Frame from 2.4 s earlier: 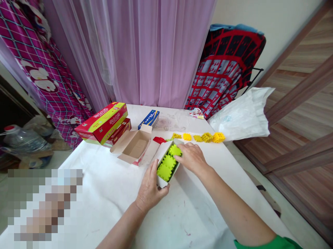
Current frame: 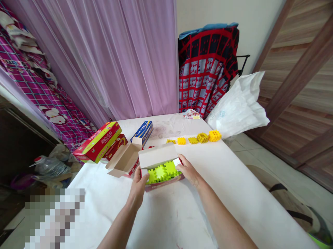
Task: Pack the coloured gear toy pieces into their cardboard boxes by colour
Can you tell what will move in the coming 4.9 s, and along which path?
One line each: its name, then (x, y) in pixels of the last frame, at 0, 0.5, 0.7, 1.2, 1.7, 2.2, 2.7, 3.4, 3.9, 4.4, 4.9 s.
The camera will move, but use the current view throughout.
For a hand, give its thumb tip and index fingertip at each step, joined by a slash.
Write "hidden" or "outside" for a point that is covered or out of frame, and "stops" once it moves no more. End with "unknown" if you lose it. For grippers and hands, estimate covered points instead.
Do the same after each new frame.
red carton of green gear pieces: (162, 171) (162, 171) (163, 171) (162, 173) (163, 176) (161, 178) (161, 178) (160, 178) (162, 177) (162, 179) (164, 181)
left hand: (147, 173)/(143, 163) (148, 174)/(146, 165) (148, 174)/(146, 164) (149, 173)/(147, 162) (149, 174)/(149, 169) (141, 179)/(141, 163) (140, 174)/(145, 164) (145, 179)/(149, 174) (146, 187)/(150, 178) (152, 187)/(151, 178) (153, 189)/(153, 179)
right hand: (177, 168)/(172, 157) (175, 166)/(172, 154) (175, 159)/(171, 152) (177, 169)/(175, 155) (180, 175)/(175, 160) (177, 169)/(173, 160) (177, 169)/(173, 161) (177, 180)/(174, 175) (178, 187)/(174, 178) (179, 185)/(174, 179) (181, 183)/(179, 179)

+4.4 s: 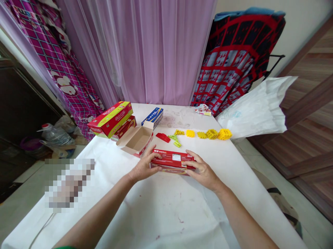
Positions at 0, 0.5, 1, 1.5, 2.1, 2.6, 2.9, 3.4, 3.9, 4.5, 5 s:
red carton of green gear pieces: (172, 162) (173, 164) (168, 127) (150, 105) (149, 109) stops
open red and white carton: (136, 140) (136, 140) (136, 140) (136, 140) (142, 141) (145, 145) (151, 151) (150, 155) (152, 157) (160, 154) (161, 155)
lime green triangular gear pieces: (175, 140) (175, 140) (175, 140) (175, 140) (175, 140) (175, 140) (175, 140) (173, 138) (174, 135) (184, 141) (195, 134)
left hand: (161, 167)/(160, 159) (162, 169)/(163, 161) (155, 129)/(155, 120) (148, 105)/(143, 102) (147, 127)/(141, 121) (142, 156)/(145, 157) (144, 163)/(149, 162) (141, 159)/(142, 152) (137, 151)/(138, 146) (144, 148)/(146, 147) (145, 149)/(148, 146)
right hand: (186, 169)/(182, 164) (188, 169)/(188, 165) (198, 145)/(199, 134) (190, 150)/(187, 149) (189, 151)/(185, 150) (188, 153)/(185, 151) (181, 146)/(182, 142) (174, 137)/(176, 134) (175, 138)/(175, 135) (184, 144)/(186, 141) (191, 138)/(195, 138)

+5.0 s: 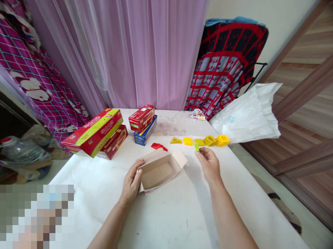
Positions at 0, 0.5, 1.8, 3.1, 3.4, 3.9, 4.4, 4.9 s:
open red and white carton: (159, 172) (154, 173) (159, 173) (154, 175) (152, 173) stops
lime green triangular gear pieces: (197, 147) (151, 179) (156, 182) stops
yellow triangular gear pieces: (176, 140) (176, 140) (176, 140) (159, 173) (152, 181) (157, 180) stops
right hand: (193, 152)/(196, 150) (156, 181)/(154, 177) (178, 149)/(176, 150) (164, 176)/(158, 170) (156, 184)/(151, 179) (169, 174)/(162, 172) (167, 180)/(159, 176) (168, 174)/(161, 172)

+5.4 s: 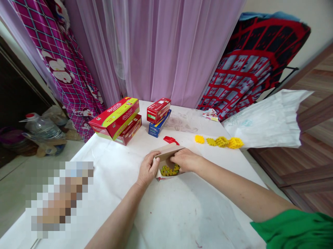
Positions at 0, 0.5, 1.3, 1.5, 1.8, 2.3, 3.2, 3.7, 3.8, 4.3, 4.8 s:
yellow triangular gear pieces: (170, 170) (168, 170) (163, 169) (162, 168) (162, 169) (171, 164) (171, 164) (171, 164) (171, 164) hidden hidden
solid yellow square gear pieces: (211, 142) (211, 142) (211, 142) (211, 142) (211, 142) (211, 142) (210, 143) (200, 147) (181, 158) (164, 169) (169, 166)
right hand: (180, 171)/(174, 163) (178, 165)/(174, 161) (167, 172)/(166, 166) (167, 169)/(167, 165) (166, 171)/(168, 166) (213, 134)/(210, 135) (213, 147)/(209, 140) (203, 154)/(196, 142) (189, 165)/(180, 154) (168, 173)/(162, 164) (178, 168)/(171, 160)

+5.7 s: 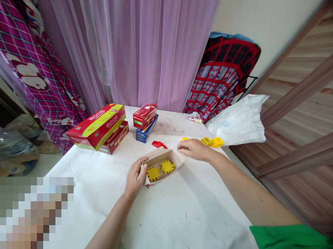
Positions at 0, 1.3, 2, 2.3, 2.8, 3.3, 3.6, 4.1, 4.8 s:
yellow lattice square gear pieces: (206, 141) (204, 143) (202, 139) (163, 162) (153, 173) (154, 171) (160, 169) stops
right hand: (182, 150)/(179, 152) (206, 147)/(200, 140) (200, 146)/(196, 137) (168, 171)/(159, 158) (154, 179)/(148, 168) (155, 179)/(149, 168) (169, 170)/(163, 162) (169, 174)/(162, 162) (166, 159)/(164, 161)

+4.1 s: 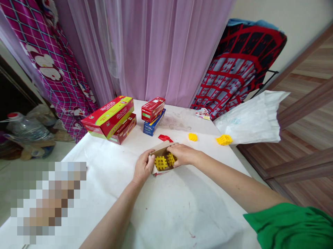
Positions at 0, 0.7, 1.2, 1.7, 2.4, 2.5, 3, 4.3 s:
right hand: (174, 167)/(168, 155) (172, 153)/(170, 155) (173, 157)/(170, 156) (171, 167)/(167, 158) (176, 157)/(168, 155) (179, 155)/(172, 155) (175, 161)/(170, 156) (187, 137)/(195, 133)

